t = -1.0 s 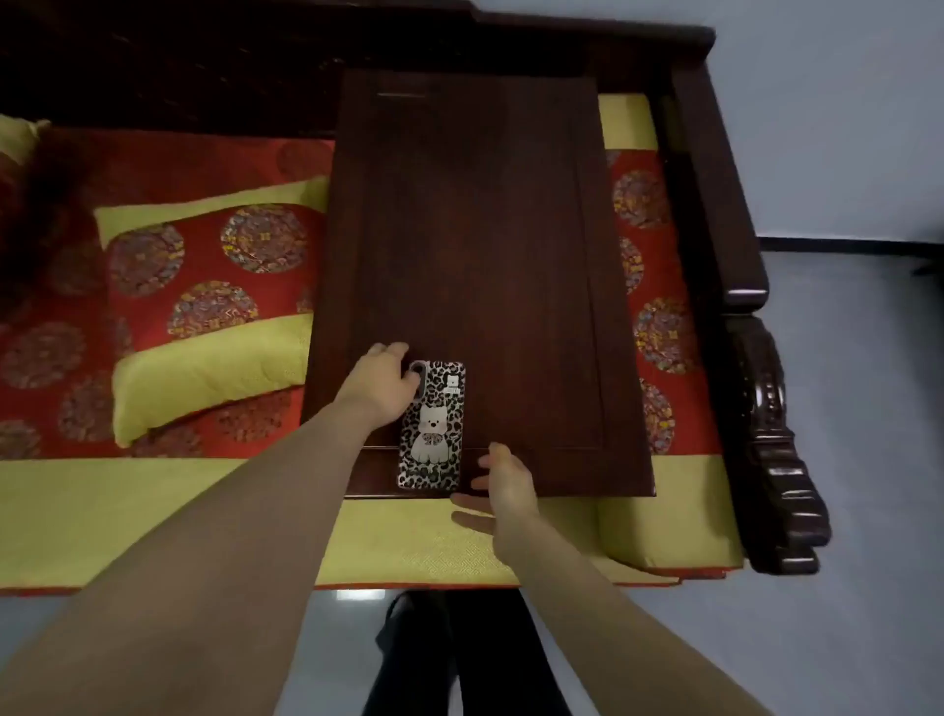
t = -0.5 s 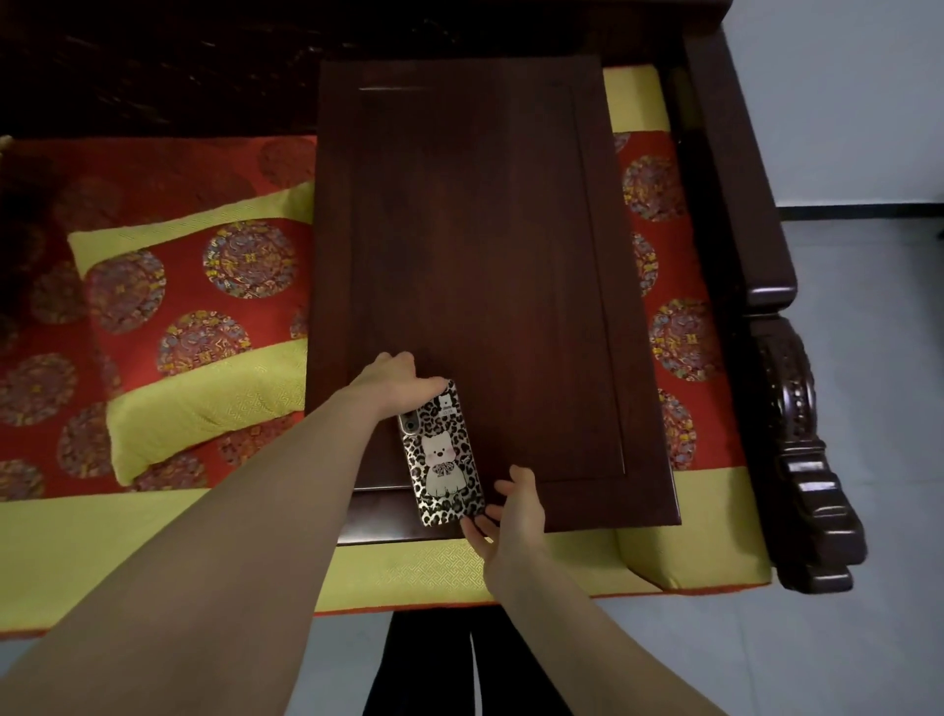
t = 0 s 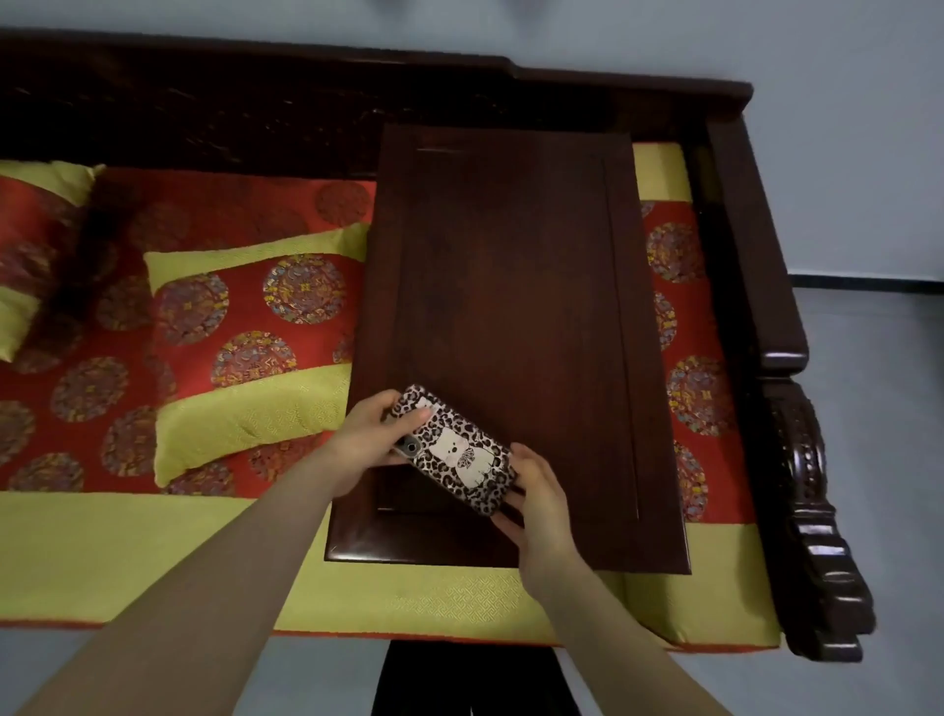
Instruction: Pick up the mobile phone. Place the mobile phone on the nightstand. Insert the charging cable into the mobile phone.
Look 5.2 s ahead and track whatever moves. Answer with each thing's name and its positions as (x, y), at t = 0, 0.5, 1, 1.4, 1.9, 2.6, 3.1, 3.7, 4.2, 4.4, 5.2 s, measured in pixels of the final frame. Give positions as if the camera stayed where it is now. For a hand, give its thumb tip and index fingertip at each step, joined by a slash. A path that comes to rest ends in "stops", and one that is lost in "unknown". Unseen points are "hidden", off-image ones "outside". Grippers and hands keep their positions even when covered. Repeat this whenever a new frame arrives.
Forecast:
phone in leopard-print case: (454, 449) (160, 559) outside outside outside outside outside outside outside outside outside
left hand: (430, 412)/(426, 414) (55, 565)/(120, 556) outside outside outside outside outside outside outside outside outside
right hand: (509, 460)/(505, 446) (229, 489)/(217, 469) outside outside outside outside outside outside outside outside outside

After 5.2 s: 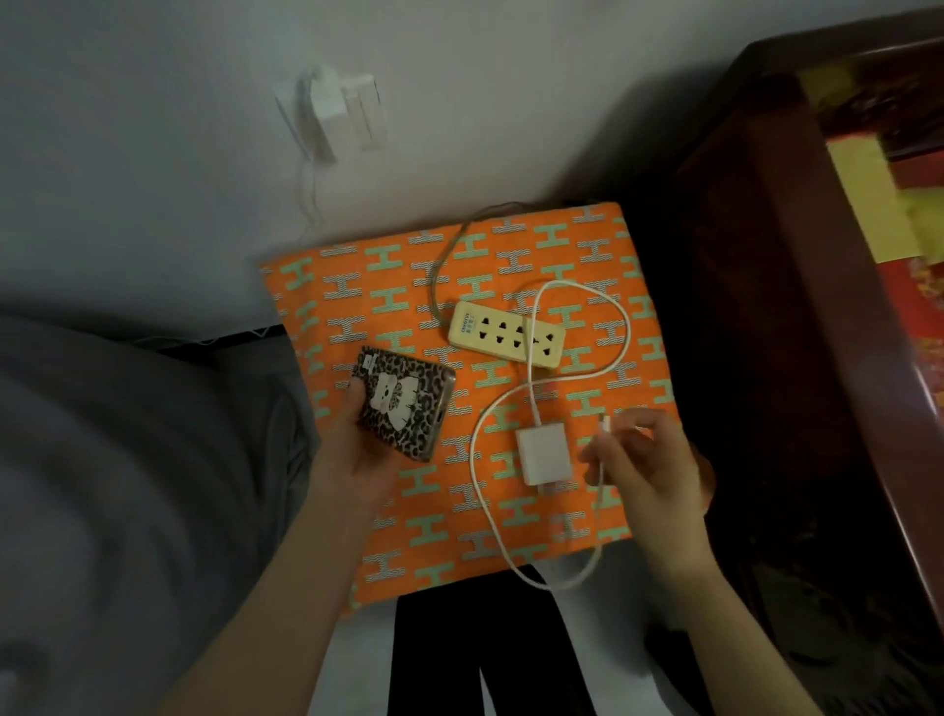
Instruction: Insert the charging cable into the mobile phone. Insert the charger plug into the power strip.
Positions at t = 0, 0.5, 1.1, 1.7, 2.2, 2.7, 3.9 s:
phone in leopard-print case: (403, 402) (402, 407) (399, 414) (387, 439) (402, 426) (403, 438) (403, 438)
white charging cable: (474, 458) (474, 480) (476, 480) (476, 443) stops
white charger plug: (543, 453) (543, 453) (543, 453) (543, 454) (546, 447) (549, 314) (517, 326)
left hand: (365, 383)/(396, 376) (360, 388)/(384, 383) (357, 390)/(363, 381) (370, 396)/(365, 385) (407, 372)/(365, 378) (476, 363)/(485, 291) (479, 355)/(485, 308)
right hand: (597, 435)/(605, 429) (472, 443)/(468, 430) (481, 452)/(477, 445) (539, 461)/(568, 429) (525, 443)/(546, 417) (540, 331)/(558, 299) (514, 344)/(520, 323)

